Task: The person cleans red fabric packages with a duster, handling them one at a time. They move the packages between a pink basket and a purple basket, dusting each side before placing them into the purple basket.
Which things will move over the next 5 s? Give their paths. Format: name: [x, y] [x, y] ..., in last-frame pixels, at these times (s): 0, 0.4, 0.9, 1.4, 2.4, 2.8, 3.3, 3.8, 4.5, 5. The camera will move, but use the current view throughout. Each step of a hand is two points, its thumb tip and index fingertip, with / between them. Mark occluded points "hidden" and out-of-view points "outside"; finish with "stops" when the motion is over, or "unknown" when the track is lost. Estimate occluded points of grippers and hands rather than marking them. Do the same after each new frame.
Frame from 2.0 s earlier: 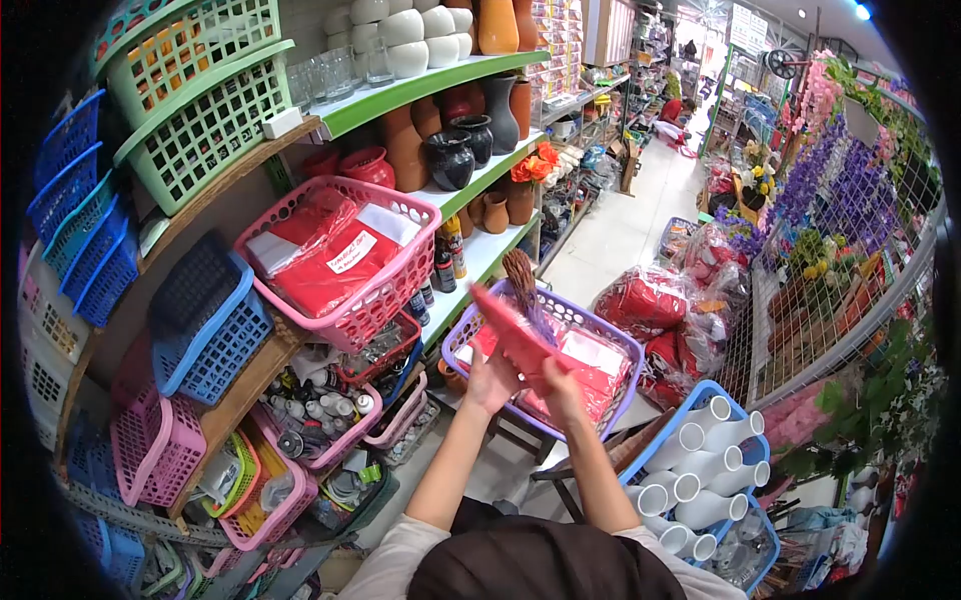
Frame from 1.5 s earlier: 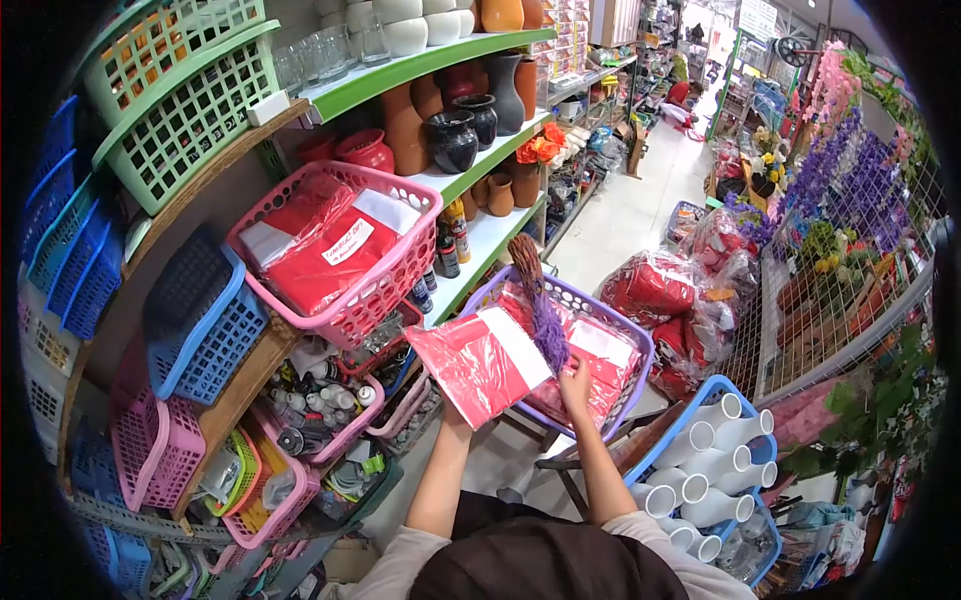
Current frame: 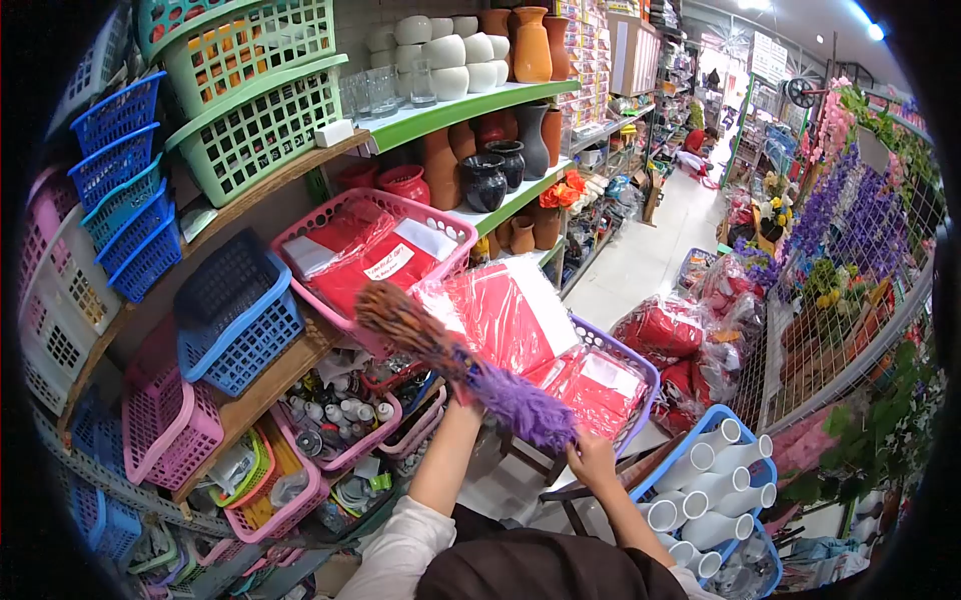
brown and purple feather duster: [468, 371] [454, 384] [450, 394] [449, 367] [557, 342] [554, 338] [547, 331] [547, 331] [547, 331] hidden
red and white fabric package: [493, 325] [495, 322] [492, 324] [485, 323] [475, 353] [519, 344] [504, 331] [431, 336] [394, 257] [387, 268]
left hand: [452, 335]/[467, 326] [447, 338]/[466, 328] [440, 346]/[465, 334] [439, 345]/[469, 331] [440, 358]/[472, 343] [467, 345]/[494, 332] [475, 363]/[506, 327] [346, 376]/[377, 323] [334, 288]/[317, 267] [355, 296]/[351, 298]
right hand: [568, 444]/[573, 430] [567, 445]/[569, 433] [563, 446]/[567, 428] [558, 433]/[561, 419] [572, 380]/[580, 383] [574, 353]/[557, 341] [520, 387]/[515, 350] [504, 319]/[492, 310] [431, 214]/[431, 210] [425, 239]/[424, 224]

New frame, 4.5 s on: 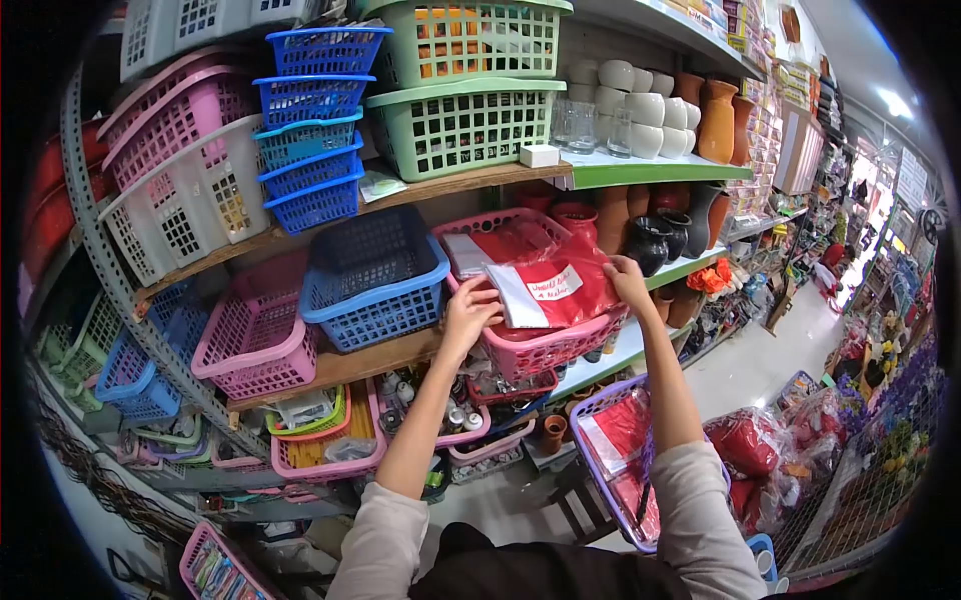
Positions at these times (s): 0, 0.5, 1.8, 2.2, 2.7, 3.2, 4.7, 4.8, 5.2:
brown and purple feather duster: [649, 454] hidden [658, 418] [688, 437] [694, 457] [711, 446] [634, 426] [687, 418] [649, 416]
red and white fabric package: [619, 430] [619, 430] [619, 430] [619, 430] [623, 430] [638, 426] [630, 402] hidden hidden
left hand: [496, 302]/[485, 275] [511, 316]/[505, 315] [608, 458]/[613, 437] [619, 476]/[625, 457] [627, 447]/[626, 441] [618, 413]/[624, 411] [585, 392]/[609, 372] unknown
right hand: [602, 265]/[602, 261] [587, 285]/[590, 270] [643, 480]/[664, 464] [656, 493]/[669, 487] [656, 508]/[664, 505] [664, 488]/[662, 500] [657, 516]/[660, 517] [672, 510]/[671, 512] [668, 509]/[670, 513]

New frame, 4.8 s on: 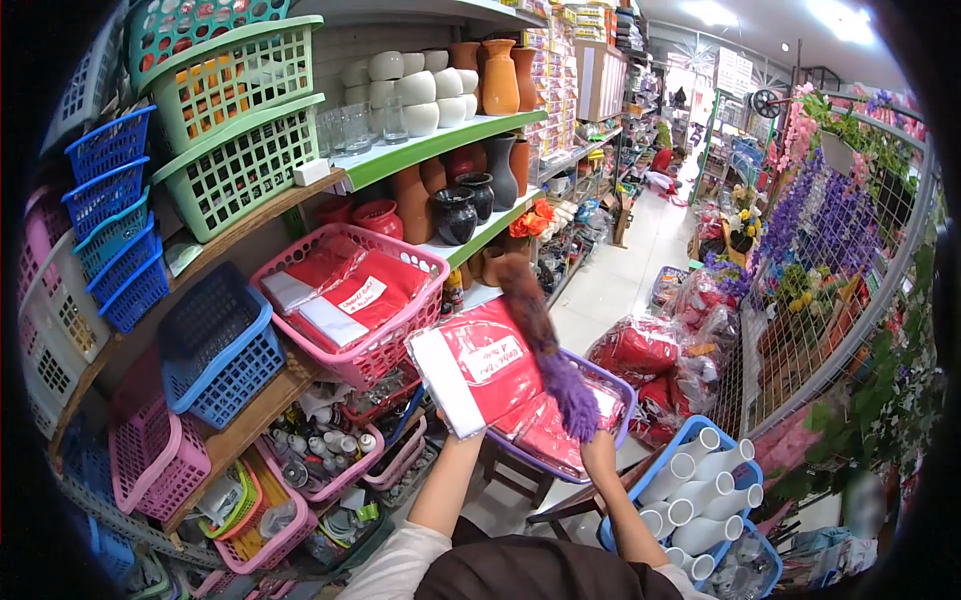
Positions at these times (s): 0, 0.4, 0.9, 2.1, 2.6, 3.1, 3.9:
brown and purple feather duster: [548, 352] [511, 367] [549, 326] [458, 405] [514, 347] [528, 359] [516, 325]
red and white fabric package: hidden hidden hidden hidden [450, 385] [473, 385] [517, 383]
right hand: [582, 438]/[583, 440] [577, 439]/[583, 441] [586, 418]/[588, 421] [554, 434]/[556, 433] [544, 414]/[545, 417] [543, 409]/[549, 405] [575, 384]/[556, 375]

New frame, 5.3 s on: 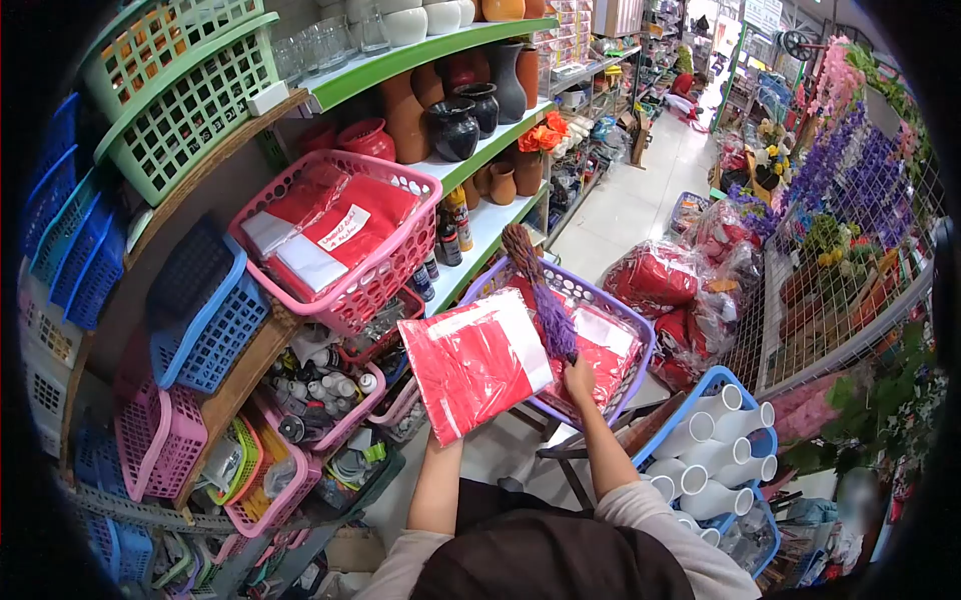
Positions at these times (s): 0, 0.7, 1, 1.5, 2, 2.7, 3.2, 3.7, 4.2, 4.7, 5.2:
brown and purple feather duster: [544, 297] [467, 350] [536, 307] [523, 311] [532, 305] [444, 386] [424, 402] [532, 295] [459, 260] stops
red and white fabric package: [475, 363] [467, 328] [463, 326] hidden hidden hidden hidden hidden [473, 349] [482, 316] [376, 240]
left hand: [416, 361]/[436, 340] [413, 347]/[410, 321] [419, 336]/[419, 309] unknown
right hand: [566, 361]/[575, 357] [558, 414]/[569, 414] [582, 402]/[590, 402] [577, 406]/[585, 406] [572, 398]/[577, 398] [556, 417]/[565, 414] [540, 419]/[546, 415] [552, 359]/[556, 363] [559, 333]/[550, 334] [562, 306]/[558, 297] [448, 201]/[443, 199]

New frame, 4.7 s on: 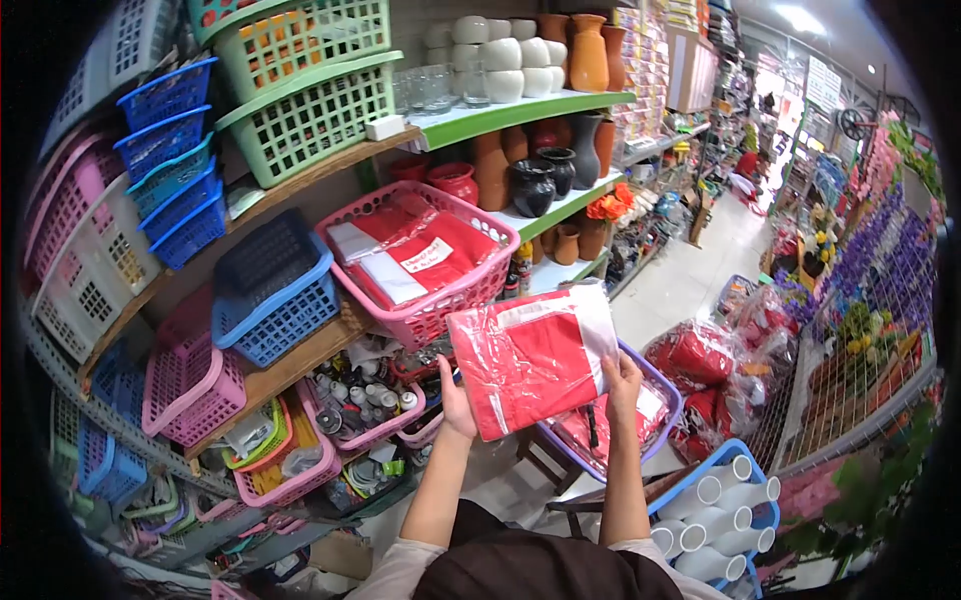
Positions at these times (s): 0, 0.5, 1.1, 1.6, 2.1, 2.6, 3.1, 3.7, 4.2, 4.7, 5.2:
brown and purple feather duster: [590, 415] [590, 415] [590, 415] [590, 415] [590, 415] [581, 345] [609, 355] [611, 354] [656, 327] [720, 295] [692, 295]
red and white fabric package: [533, 357] [455, 272] [421, 263] stops
red fabric package with white label: hidden [550, 382] [550, 382] [550, 382] [550, 382] [550, 382] [550, 382] [562, 378] [556, 362] [563, 371] [555, 354]
left hand: [441, 357]/[494, 346] [409, 319]/[372, 280] [386, 282]/[370, 270] [376, 275]/[365, 269] [496, 347]/[498, 328] [539, 390]/[542, 377] [543, 386]/[527, 359] [539, 377]/[536, 362] [521, 369]/[522, 352] [487, 339]/[517, 332] [528, 347]/[556, 344]
right hand: [604, 358]/[602, 350] [527, 252]/[523, 250] [473, 228]/[477, 221] [452, 257]/[462, 244] [506, 352]/[511, 328] [587, 421]/[595, 420] [601, 424]/[606, 429] [602, 423]/[604, 433] [615, 404]/[607, 416] [633, 372]/[640, 389] [620, 396]/[618, 406]

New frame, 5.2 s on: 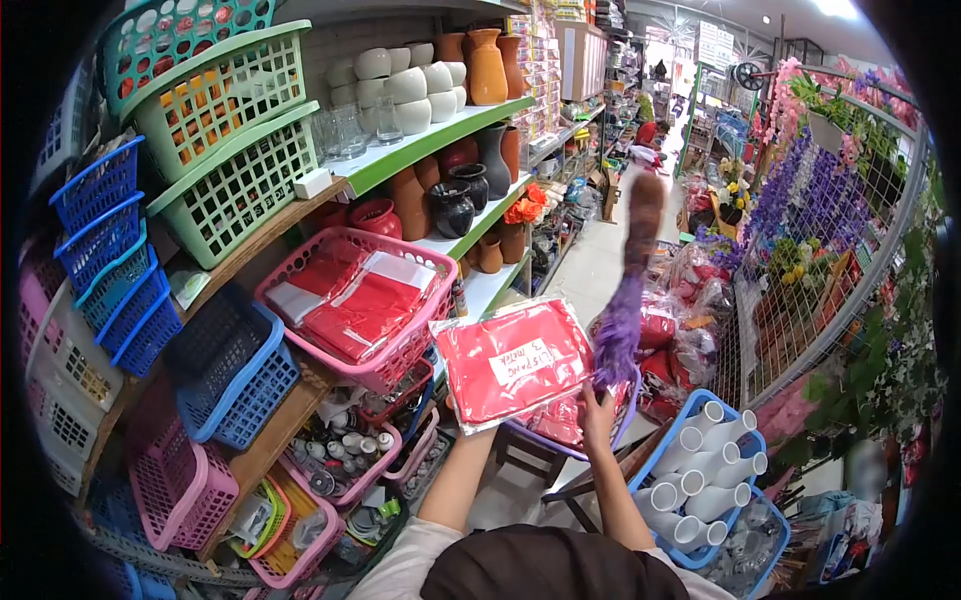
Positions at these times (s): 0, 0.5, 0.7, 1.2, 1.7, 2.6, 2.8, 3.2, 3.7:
brown and purple feather duster: [631, 282] [483, 387] [562, 318] [541, 328] [532, 337] [535, 330] [487, 374] [553, 328] [538, 304]
red fabric package with white label: [514, 361] [503, 346] [494, 350] [493, 340] [491, 341] [494, 344] [499, 349] hidden hidden
left hand: [492, 363]/[516, 354] [501, 384]/[522, 389] [503, 389]/[519, 399] [503, 384]/[519, 395] [482, 369]/[501, 375] [452, 370]/[461, 360] [447, 374]/[461, 359] unknown
right hand: [587, 384]/[588, 393] [574, 445]/[580, 438] [593, 428]/[597, 424] [591, 428]/[597, 427] [593, 427]/[599, 421] [582, 429]/[587, 420] [567, 439]/[571, 433] [567, 410]/[574, 407] [569, 410]/[579, 408]

